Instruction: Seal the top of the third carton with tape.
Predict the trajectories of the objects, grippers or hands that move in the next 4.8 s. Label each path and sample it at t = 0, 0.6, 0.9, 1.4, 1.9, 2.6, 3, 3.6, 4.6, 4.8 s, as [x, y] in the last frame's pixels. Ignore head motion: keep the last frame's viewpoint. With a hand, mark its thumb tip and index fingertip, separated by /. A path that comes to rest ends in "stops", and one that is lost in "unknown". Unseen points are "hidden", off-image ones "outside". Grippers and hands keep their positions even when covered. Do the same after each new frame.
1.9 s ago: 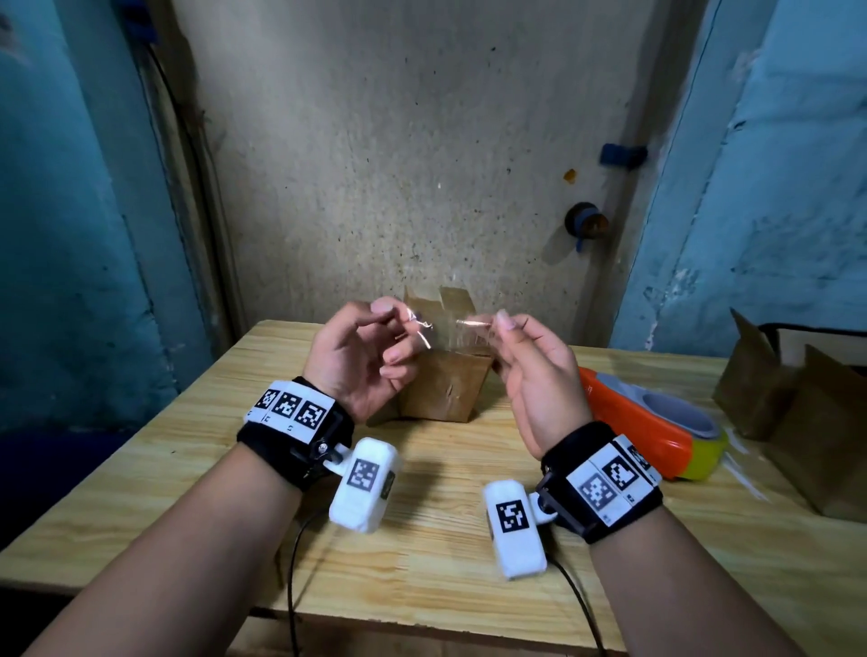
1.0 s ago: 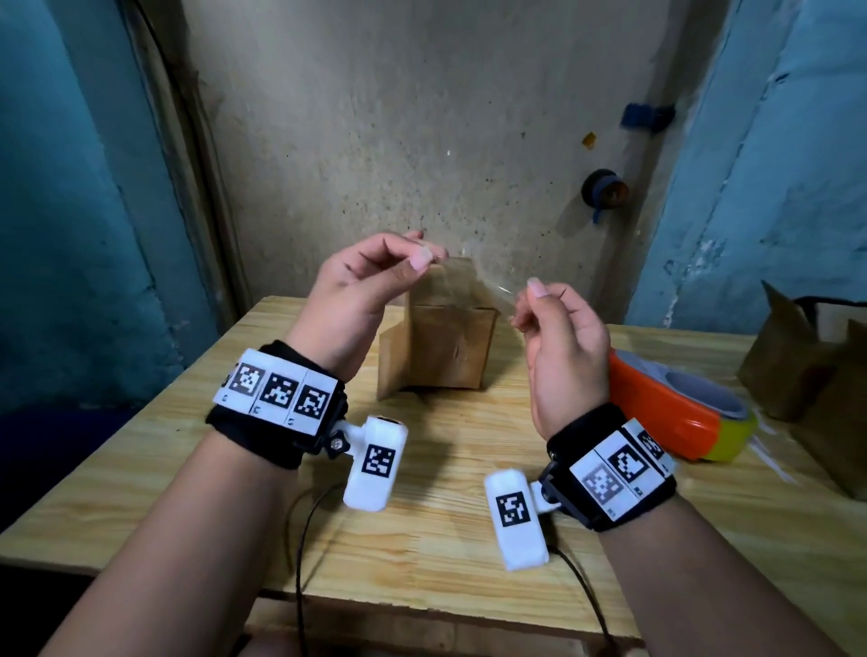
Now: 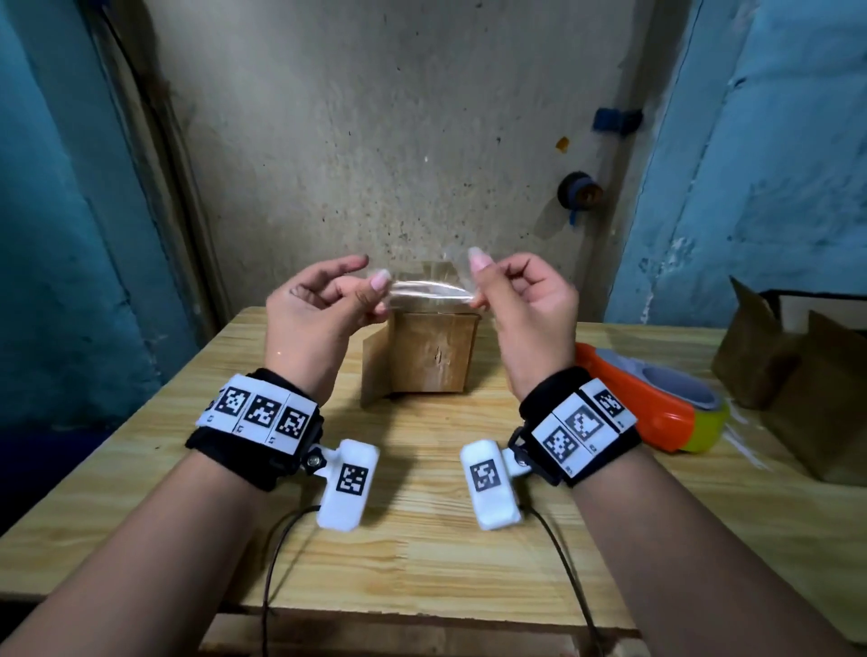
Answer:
strip of clear tape: [429, 289] [436, 287] [420, 298] [426, 296] [431, 297] [433, 310] [433, 311] [435, 316] [435, 323] [434, 324]
left hand: [384, 281]/[366, 262] [394, 276]/[368, 240] [374, 286]/[358, 262] [374, 291]/[374, 295] [376, 292]/[376, 291] [388, 299]/[385, 303] [388, 298]/[386, 311] [393, 304]/[389, 319] [399, 313]/[393, 323] [399, 313]/[396, 320]
right hand: [478, 261]/[484, 281] [485, 289]/[509, 258] [468, 304]/[478, 305] [483, 296]/[490, 298] [492, 288]/[495, 306] [485, 292]/[492, 315] [481, 299]/[493, 324] [481, 307]/[498, 329] [475, 318]/[493, 330] [475, 319]/[493, 331]

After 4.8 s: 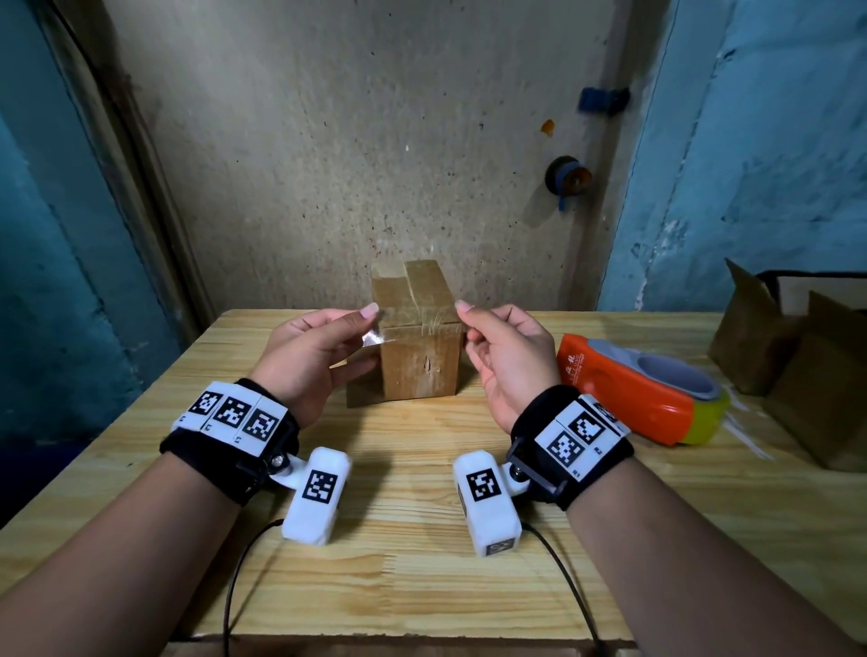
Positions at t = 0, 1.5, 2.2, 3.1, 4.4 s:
small brown cardboard carton: [416, 336] [417, 330] [414, 328] [406, 318] [397, 327]
strip of clear tape: [417, 321] [417, 327] [414, 331] [407, 303] [402, 312]
left hand: [379, 312]/[377, 318] [373, 322]/[372, 327] [369, 326]/[375, 306] [360, 319]/[367, 287] [370, 322]/[361, 310]
right hand: [460, 314]/[480, 326] [457, 320]/[457, 325] [452, 324]/[458, 334] [449, 324]/[448, 281] [437, 326]/[430, 308]

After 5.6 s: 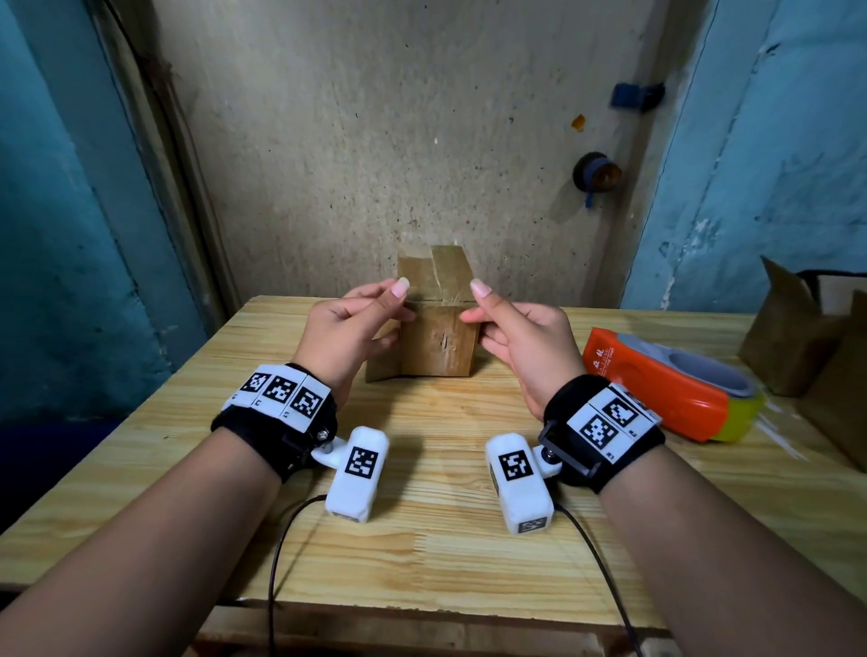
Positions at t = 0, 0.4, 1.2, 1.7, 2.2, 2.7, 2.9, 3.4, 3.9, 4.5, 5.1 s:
small brown cardboard carton: [435, 316] [433, 316] [434, 314] [438, 311] [439, 309] [439, 315] [441, 312] [440, 312] [440, 314] [430, 289] [427, 292]
strip of clear tape: [439, 301] [437, 306] [438, 306] [440, 308] [440, 311] [439, 311] [442, 308] [440, 313] [439, 312] [429, 317] [422, 323]
left hand: [401, 287]/[409, 313] [413, 291]/[417, 312] [414, 300]/[417, 314] [416, 310]/[418, 325] [419, 315]/[414, 331] [426, 339]/[413, 343] [424, 332]/[393, 312] [421, 319]/[407, 281] [405, 316]/[406, 292] [421, 305]/[392, 301] [440, 327]/[404, 292]
right hand: [478, 287]/[464, 316] [466, 300]/[457, 319] [466, 304]/[458, 319] [463, 310]/[462, 323] [458, 318]/[458, 328] [458, 334]/[491, 312] [443, 329]/[474, 276] [458, 318]/[472, 282] [467, 311]/[472, 284] [456, 326]/[467, 306] [428, 312]/[462, 276]

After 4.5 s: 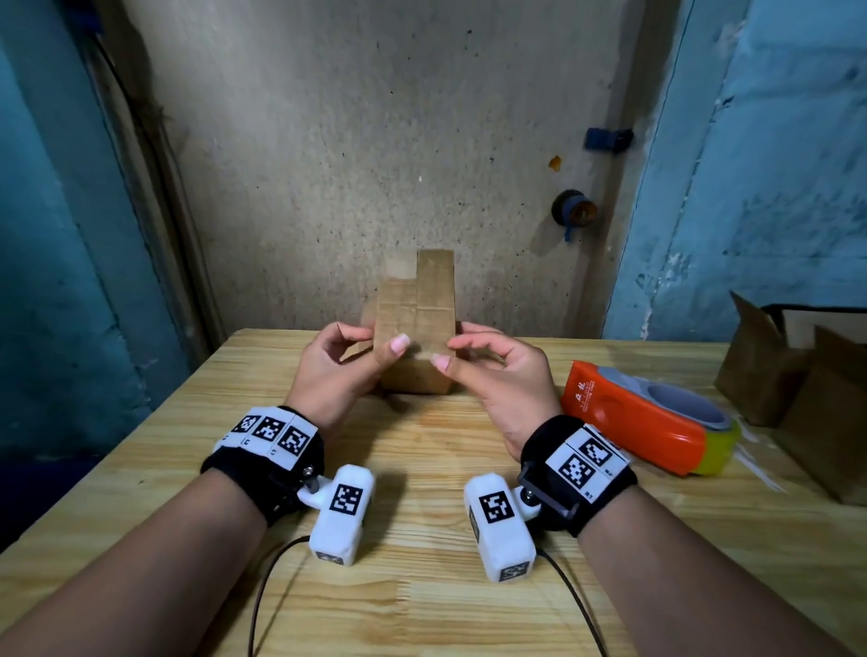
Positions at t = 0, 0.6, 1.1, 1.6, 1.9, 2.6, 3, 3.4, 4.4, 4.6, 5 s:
small brown cardboard carton: [415, 326] [411, 329] [437, 326] [428, 320] [429, 321] [437, 323] [439, 325] [435, 334] stops
strip of clear tape: [413, 354] [406, 360] [435, 343] [425, 343] [427, 348] [430, 352] [437, 353] [432, 315] stops
left hand: [405, 343]/[377, 338] [423, 364]/[388, 328] [438, 319]/[426, 318] [426, 314]/[429, 316] [426, 319]/[419, 319] [421, 323]/[420, 309] [401, 313]/[434, 320] [422, 322]/[429, 324] [403, 316]/[424, 324] [410, 313]/[428, 322] [409, 319]/[430, 328]
right hand: [440, 363]/[451, 342] [412, 350]/[446, 312] [448, 335]/[470, 309] [427, 324]/[435, 311] [439, 332]/[436, 319] [440, 324]/[449, 301] [483, 313]/[468, 312] [434, 322]/[445, 315] [430, 334]/[432, 333] [451, 320]/[441, 339] [445, 330]/[438, 320]

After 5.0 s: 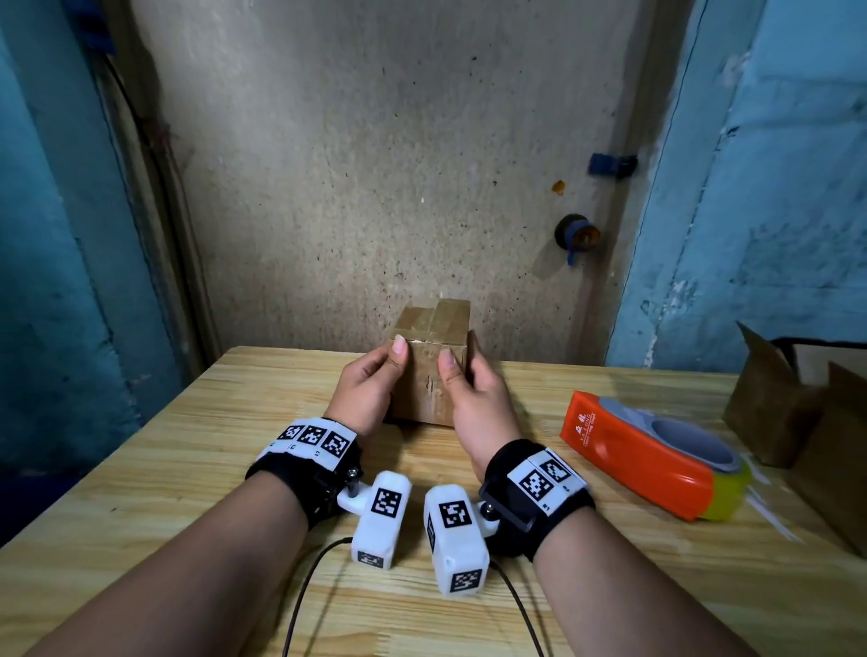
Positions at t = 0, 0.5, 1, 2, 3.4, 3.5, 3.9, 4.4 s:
small brown cardboard carton: [431, 363] [436, 362] [442, 337] [439, 334] [421, 328] [417, 327] [411, 370] [403, 361]
strip of clear tape: [429, 343] [434, 347] [444, 368] [431, 358] hidden hidden hidden hidden
left hand: [404, 343]/[425, 352] [403, 327]/[420, 353] [412, 355]/[405, 325] [396, 333]/[410, 358] [338, 313]/[367, 295] [321, 312]/[329, 282] [337, 303]/[367, 297] [347, 306]/[350, 309]
right hand: [440, 356]/[433, 345] [462, 332]/[444, 344] [474, 347]/[472, 316] [469, 336]/[474, 318] [478, 333]/[469, 335] [481, 334]/[469, 333] [463, 340]/[449, 342] [456, 347]/[433, 353]

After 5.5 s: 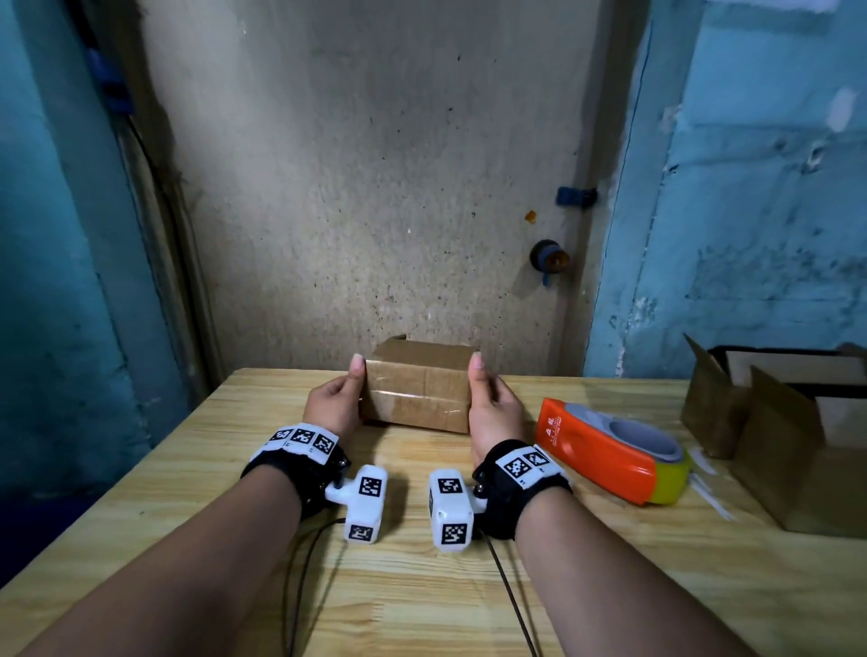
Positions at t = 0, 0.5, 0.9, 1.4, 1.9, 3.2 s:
small brown cardboard carton: [419, 386] [412, 390] [411, 386] [413, 407] [415, 407] [742, 250]
left hand: [365, 347]/[379, 386] [369, 367]/[359, 420] [370, 425]/[374, 421] [356, 452]/[373, 448] [303, 422]/[312, 427] [602, 233]/[637, 273]
right hand: [473, 349]/[467, 369] [472, 361]/[457, 401] [452, 401]/[459, 401] [469, 454]/[477, 429] [489, 363]/[502, 398] outside/[814, 250]

